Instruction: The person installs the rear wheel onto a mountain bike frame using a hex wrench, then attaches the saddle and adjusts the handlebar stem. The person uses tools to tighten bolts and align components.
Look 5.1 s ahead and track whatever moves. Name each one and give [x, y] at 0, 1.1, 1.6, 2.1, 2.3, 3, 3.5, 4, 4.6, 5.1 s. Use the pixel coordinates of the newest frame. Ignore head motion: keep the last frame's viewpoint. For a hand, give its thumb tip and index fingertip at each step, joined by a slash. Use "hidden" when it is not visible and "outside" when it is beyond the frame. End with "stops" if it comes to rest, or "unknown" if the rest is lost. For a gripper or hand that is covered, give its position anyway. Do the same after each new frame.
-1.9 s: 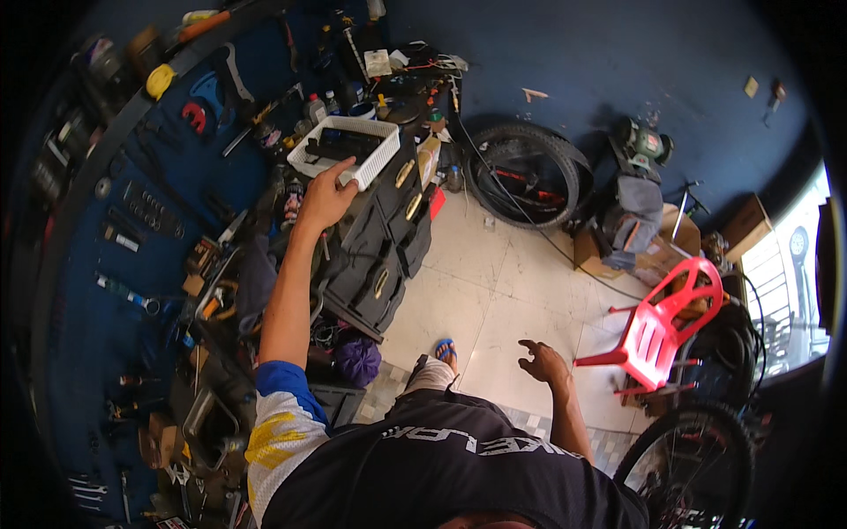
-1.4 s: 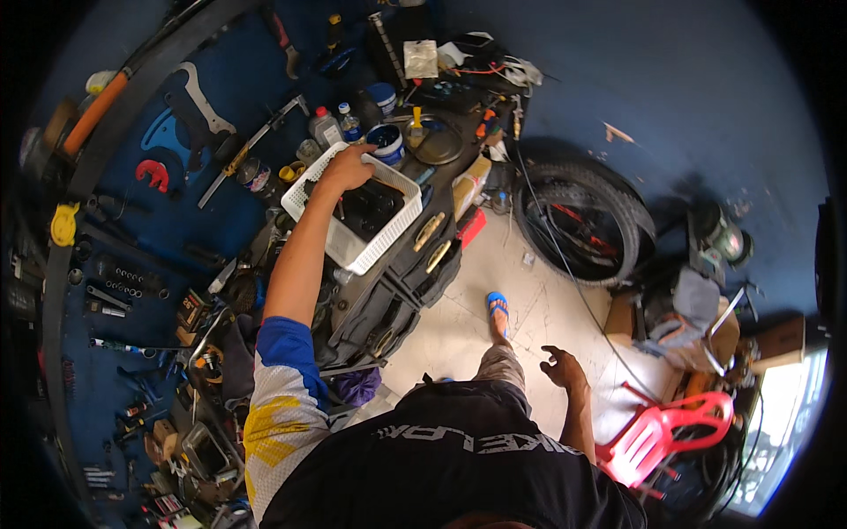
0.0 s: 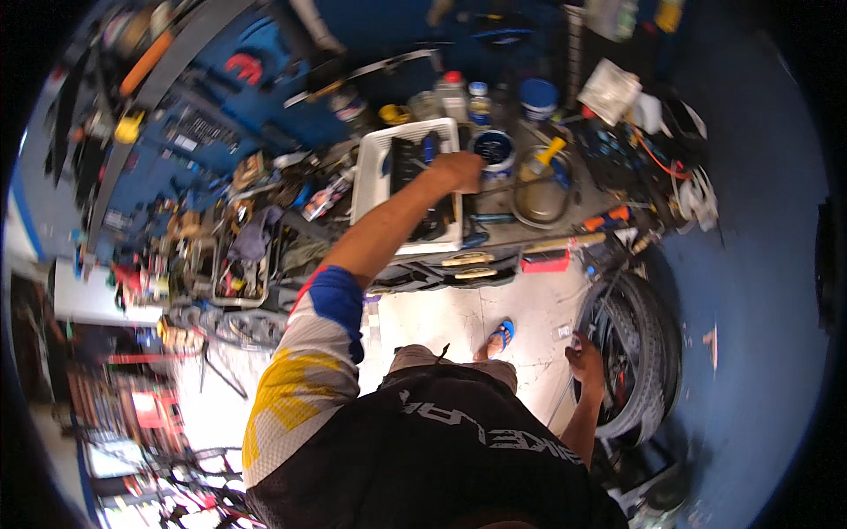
left hand: [469, 186]/[478, 173] [329, 267]/[326, 265] [341, 272]/[344, 266] [341, 249]/[337, 257] [325, 246]/[324, 252] [265, 304]/[261, 298] [271, 426]/[294, 419] [263, 483]/[269, 481] [197, 517]/[194, 524] [190, 522]/[197, 527]
right hand: [567, 350]/[575, 332] [408, 324]/[403, 305] [369, 292]/[360, 278] [349, 288]/[338, 277] [342, 282]/[330, 266] [322, 247]/[305, 238] [265, 356]/[255, 345] [229, 443]/[225, 440] [173, 476]/[171, 480] [156, 508]/[158, 510]

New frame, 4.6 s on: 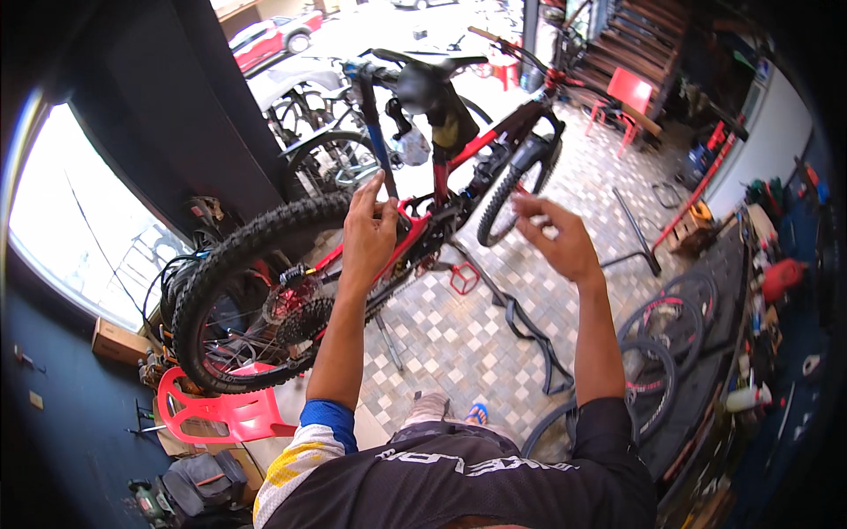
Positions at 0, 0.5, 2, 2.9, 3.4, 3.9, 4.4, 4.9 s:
red and black mountain bike: [410, 225] [410, 225] [435, 220] [429, 225] [428, 229] [442, 234] [470, 266] [456, 352]
left hand: [391, 201]/[380, 172] [407, 130]/[396, 133] [364, 153]/[356, 157] [362, 157]/[337, 149] [349, 154]/[333, 153] [359, 185]/[339, 177] [451, 129]/[365, 138] [338, 389]/[332, 346]
right hand: [521, 225]/[518, 200] [479, 49]/[474, 46] [501, 48]/[490, 54] [495, 53]/[485, 55] [497, 54]/[484, 54] [529, 46]/[512, 49] [549, 77]/[531, 88] [498, 207]/[481, 240]

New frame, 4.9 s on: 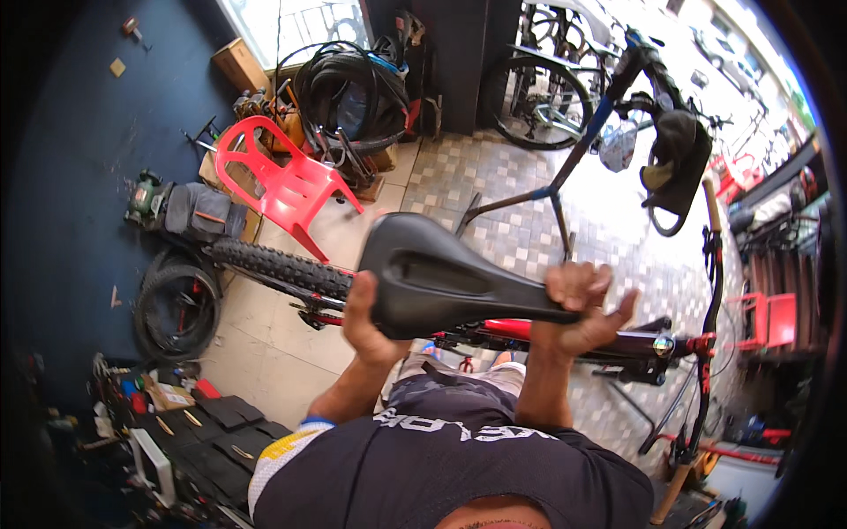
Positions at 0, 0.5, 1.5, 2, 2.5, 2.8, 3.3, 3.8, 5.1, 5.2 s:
red and black mountain bike: [476, 327] [445, 337] [394, 349] [324, 325] [312, 345] [304, 364] [305, 384] [292, 383] [298, 375] [300, 376]
left hand: [349, 271]/[389, 228] [313, 297]/[320, 290] [268, 290]/[277, 280] [226, 263]/[237, 271] [192, 265]/[205, 273] [234, 251]/[228, 215] [408, 282]/[421, 263] [427, 303]/[433, 276] [446, 291]/[455, 265] [444, 291]/[455, 266]
right hand: [640, 288]/[598, 296] [443, 268]/[422, 285] [577, 410]/[582, 406] [510, 412]/[523, 401] [404, 450]/[418, 445] [411, 468]/[418, 460] [396, 486]/[407, 478] [366, 510]/[385, 524] [375, 525]/outside [375, 523]/outside

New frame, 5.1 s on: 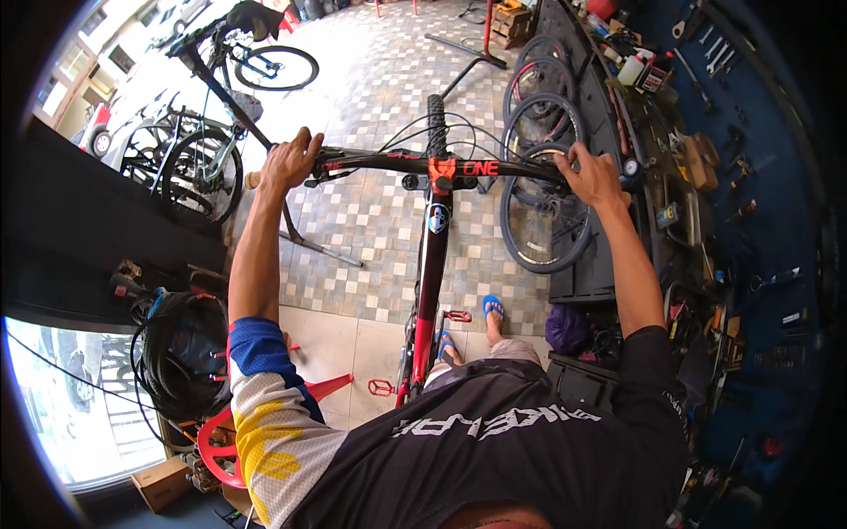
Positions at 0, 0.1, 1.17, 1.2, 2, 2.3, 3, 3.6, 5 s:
red and black mountain bike: [430, 284] [430, 282] [432, 269] [428, 263] [419, 244] [419, 261] [413, 260] [416, 253] [425, 245]
left hand: [320, 135]/[305, 143] [319, 135]/[306, 141] [317, 137]/[302, 151] [316, 136]/[300, 152] [293, 173]/[284, 191] [296, 175]/[289, 187] [289, 177]/[283, 191] [292, 165]/[288, 176] [295, 185]/[290, 204]
right hand: [558, 158]/[575, 157] [556, 158]/[574, 157] [554, 153]/[573, 154] [554, 152]/[575, 154] [529, 132]/[535, 120] [428, 130]/[405, 114] [445, 282]/[386, 303] [470, 96]/[468, 75] [511, 112]/[538, 125]

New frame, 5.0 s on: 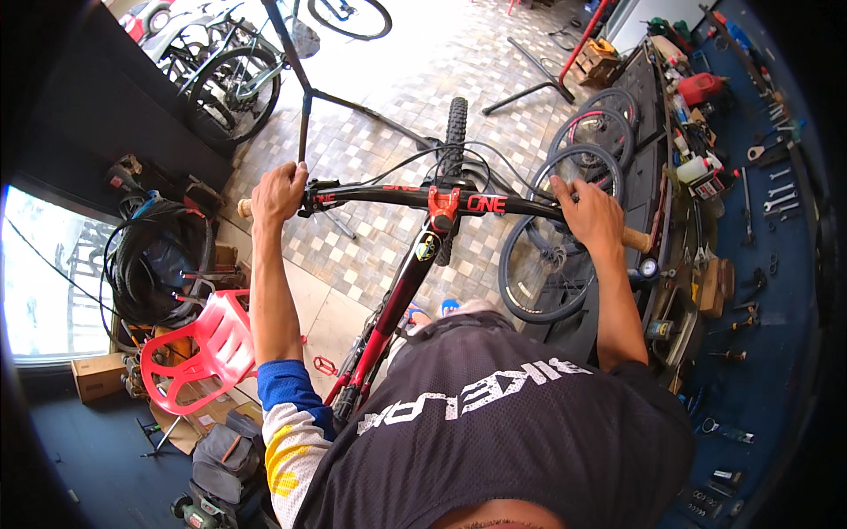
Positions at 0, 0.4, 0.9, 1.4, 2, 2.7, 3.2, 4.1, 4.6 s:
red and black mountain bike: [410, 280] [416, 285] [416, 291] [413, 286] [406, 282] [405, 273] [398, 278] [401, 274] [391, 281]
left hand: [304, 164]/[294, 180] [316, 154]/[308, 167] [321, 151]/[314, 161] [315, 150]/[309, 162] [306, 152]/[302, 164] [305, 152]/[299, 166] [297, 171]/[295, 183] [298, 162]/[296, 175] [305, 164]/[304, 178]
right hand: [554, 180]/[576, 201] [571, 184]/[585, 202] [567, 202]/[583, 214] [561, 198]/[577, 206] [555, 191]/[571, 197] [553, 192]/[570, 199] [545, 172]/[564, 178] [548, 177]/[564, 182] [547, 169]/[564, 176]

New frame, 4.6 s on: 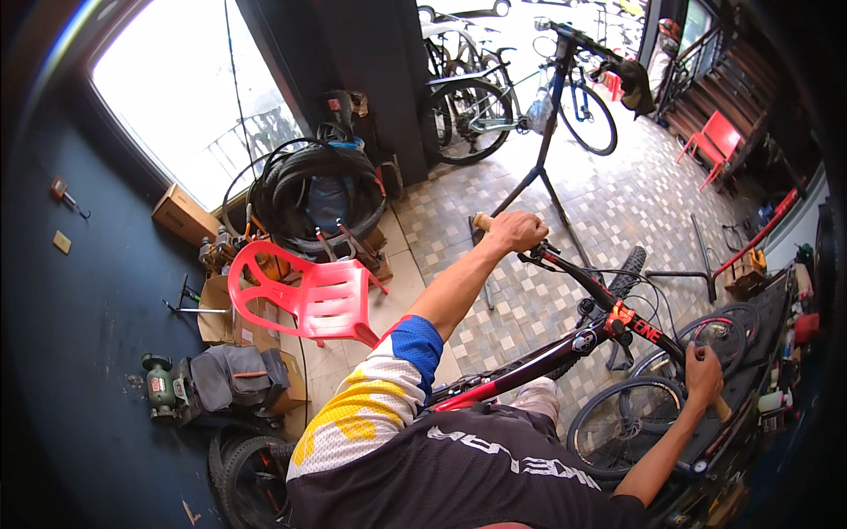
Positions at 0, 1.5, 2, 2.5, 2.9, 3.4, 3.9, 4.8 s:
red and black mountain bike: [543, 360] [562, 376] [567, 375] stops
left hand: [543, 228]/[530, 237] [563, 223]/[547, 226] [565, 224]/[551, 226] [569, 222]/[553, 224] [571, 220]/[555, 222] [571, 220]/[557, 221] [574, 220]/[559, 222] [578, 219]/[562, 219]
right hand: [694, 343]/[699, 355] [693, 372]/[695, 383] [691, 381]/[693, 390] [689, 383]/[691, 393] [688, 384]/[690, 395] [687, 385]/[689, 397] [699, 382]/[703, 394] [714, 389]/[718, 407]

